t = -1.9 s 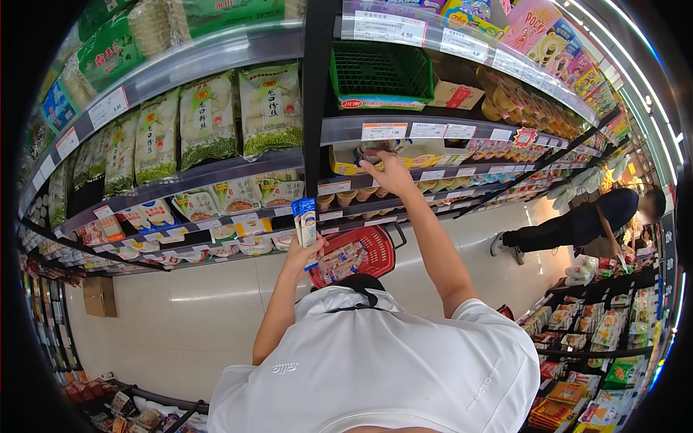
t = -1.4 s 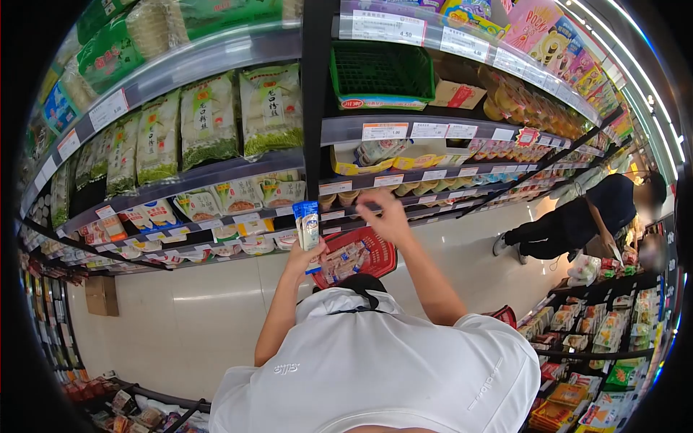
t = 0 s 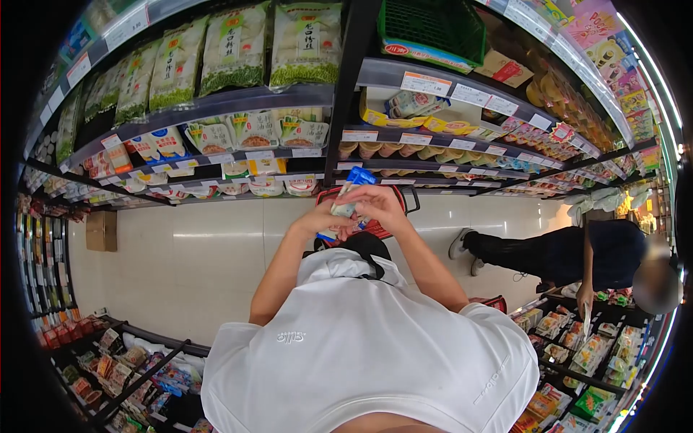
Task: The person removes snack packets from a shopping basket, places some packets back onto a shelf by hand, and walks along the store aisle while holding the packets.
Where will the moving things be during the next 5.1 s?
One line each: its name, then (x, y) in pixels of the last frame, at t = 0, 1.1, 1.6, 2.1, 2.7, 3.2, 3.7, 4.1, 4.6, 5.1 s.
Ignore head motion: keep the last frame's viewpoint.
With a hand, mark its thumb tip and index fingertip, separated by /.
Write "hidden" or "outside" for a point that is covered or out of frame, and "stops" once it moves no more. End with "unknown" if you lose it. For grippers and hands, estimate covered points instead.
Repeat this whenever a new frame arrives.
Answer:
blue and white stick packet: (346, 201) (341, 168) (341, 166) (323, 172) (336, 189) (346, 176) (343, 180) (342, 184) (343, 184) (351, 182)
blue and white stick packet: hidden (331, 170) (332, 169) (311, 171) (330, 190) (326, 194) (322, 198) (322, 196) (323, 200) (326, 201)
left hand: (353, 223)/(355, 218) (361, 188)/(337, 153) (348, 173)/(338, 154) (313, 159)/(335, 153) (336, 178)/(350, 184) (344, 198)/(349, 184) (336, 194)/(341, 187) (337, 197)/(339, 186) (339, 201)/(341, 191) (343, 203)/(343, 190)
right hand: (357, 206)/(347, 199) (393, 161)/(368, 156) (384, 166)/(353, 167) (408, 152)/(378, 153) (385, 170)/(362, 161) (368, 166)/(359, 153) (354, 176)/(342, 164) (351, 187)/(339, 172) (348, 196)/(335, 183) (357, 194)/(348, 178)

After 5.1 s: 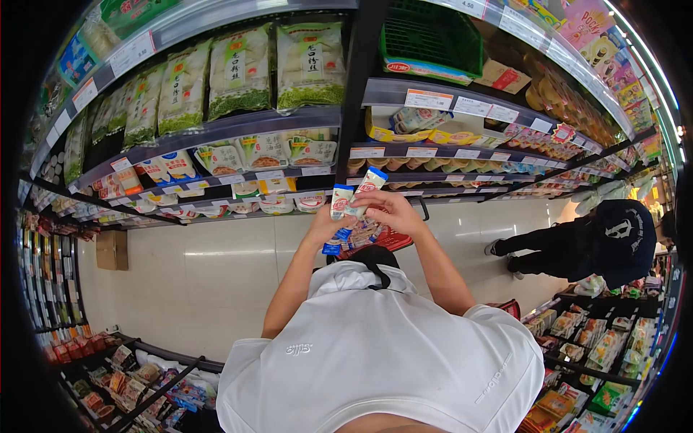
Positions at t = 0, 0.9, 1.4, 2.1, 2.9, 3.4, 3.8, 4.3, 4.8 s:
blue and white stick packet: (362, 199) (376, 193) (409, 158) (415, 120) hidden hidden hidden hidden hidden
left hand: (355, 219)/(355, 207) (364, 218)/(365, 208) (352, 213)/(353, 209) (344, 215)/(345, 212) (337, 215)/(338, 213) (339, 215)/(339, 212) (341, 213)/(342, 214) (347, 210)/(352, 210) (348, 212)/(355, 213)
right hand: (368, 211)/(359, 196) (381, 206)/(372, 189) (420, 172)/(415, 150) (398, 136)/(411, 117) (380, 127)/(393, 109) (383, 125)/(397, 107) (380, 142)/(386, 128) (349, 226)/(343, 219) (352, 211)/(341, 206)

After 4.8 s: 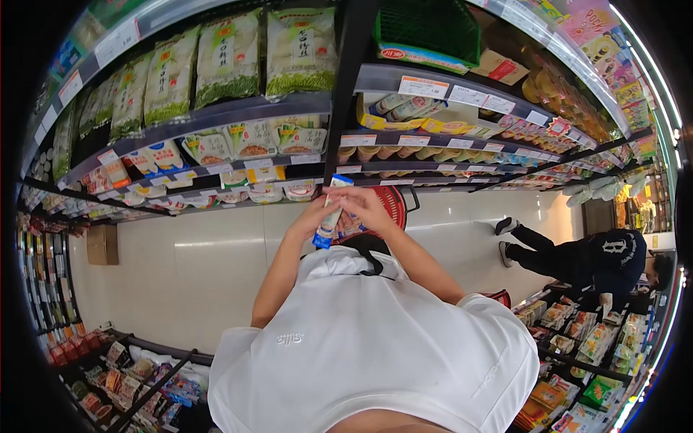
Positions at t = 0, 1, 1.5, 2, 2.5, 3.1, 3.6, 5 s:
blue and white stick packet: (332, 211) (341, 199) (339, 198) (343, 194) (342, 198) (341, 200) (335, 208) (343, 200)
left hand: (338, 201)/(345, 202) (335, 208)/(343, 217) (336, 212)/(338, 210) (339, 210)/(343, 215) (338, 209)/(344, 214) (339, 211)/(344, 213) (339, 209)/(342, 206) (341, 216)/(346, 216)
right hand: (342, 201)/(331, 196) (342, 211)/(334, 197) (336, 220)/(326, 209) (342, 211)/(332, 187) (341, 214)/(330, 194) (343, 209)/(332, 191) (338, 214)/(326, 199) (351, 198)/(338, 186)

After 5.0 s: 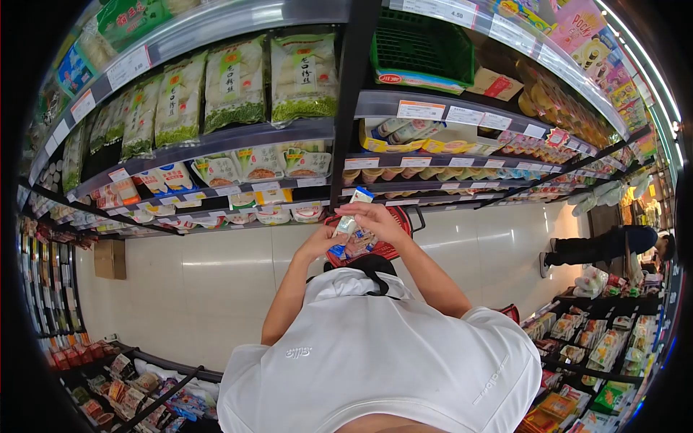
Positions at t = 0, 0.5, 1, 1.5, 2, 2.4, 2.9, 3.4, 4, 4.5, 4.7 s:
blue and white stick packet: (349, 222) (357, 208) (374, 185) (427, 134) (416, 132) (418, 130) (415, 128) (415, 128) hidden hidden hidden
left hand: (347, 237)/(351, 237) (348, 232)/(353, 237) (348, 234)/(356, 238) (352, 238)/(360, 241) (353, 238)/(361, 241) (353, 246)/(359, 246) (344, 261)/(345, 262) (362, 298)/(353, 297) (362, 271)/(355, 269) (358, 255)/(355, 255) (357, 252)/(355, 253)
right hand: (355, 220)/(342, 208) (370, 200)/(357, 191) (401, 176)/(385, 161) (434, 139)/(443, 124) (396, 143)/(406, 121) (406, 142)/(415, 123) (379, 224)/(382, 216) (397, 276)/(401, 269) (380, 260)/(383, 255) (376, 247)/(374, 239) (374, 243)/(372, 233)

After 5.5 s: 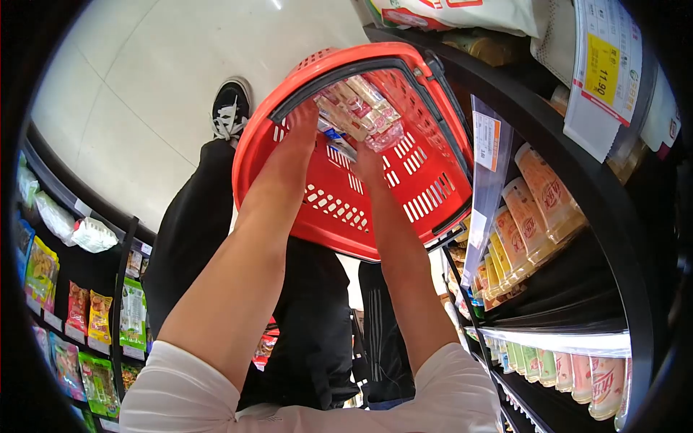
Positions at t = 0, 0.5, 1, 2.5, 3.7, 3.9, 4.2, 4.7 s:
bunch of blue and white stick packets: (338, 139) (344, 163) outside hidden hidden hidden hidden hidden
left hand: (305, 105)/(303, 98) (314, 137)/(311, 134) outside unknown
right hand: (354, 162)/(360, 147) (348, 194)/(358, 188) outside unknown

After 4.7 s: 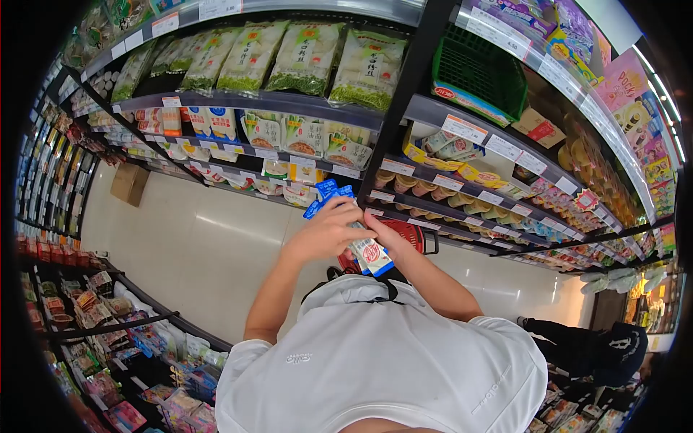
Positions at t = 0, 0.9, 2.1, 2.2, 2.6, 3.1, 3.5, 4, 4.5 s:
bunch of blue and white stick packets: (351, 229) (358, 216) (357, 209) (361, 203) (401, 201) (425, 249) (408, 261) (405, 230) (387, 215)
left hand: (355, 239)/(372, 237) (352, 213)/(361, 188) (368, 199)/(361, 182) (372, 197)/(366, 184) (398, 204)/(405, 182) (432, 244)/(440, 229) (430, 261)/(434, 246) (403, 249)/(413, 232) (389, 232)/(395, 217)
right hand: (366, 207)/(343, 223) (360, 217)/(348, 212) (364, 243)/(367, 223) (370, 244)/(371, 224) (408, 240)/(411, 220) (451, 248)/(447, 233) (459, 262)/(455, 233) (555, 305)/(559, 296) (519, 200)/(516, 188)

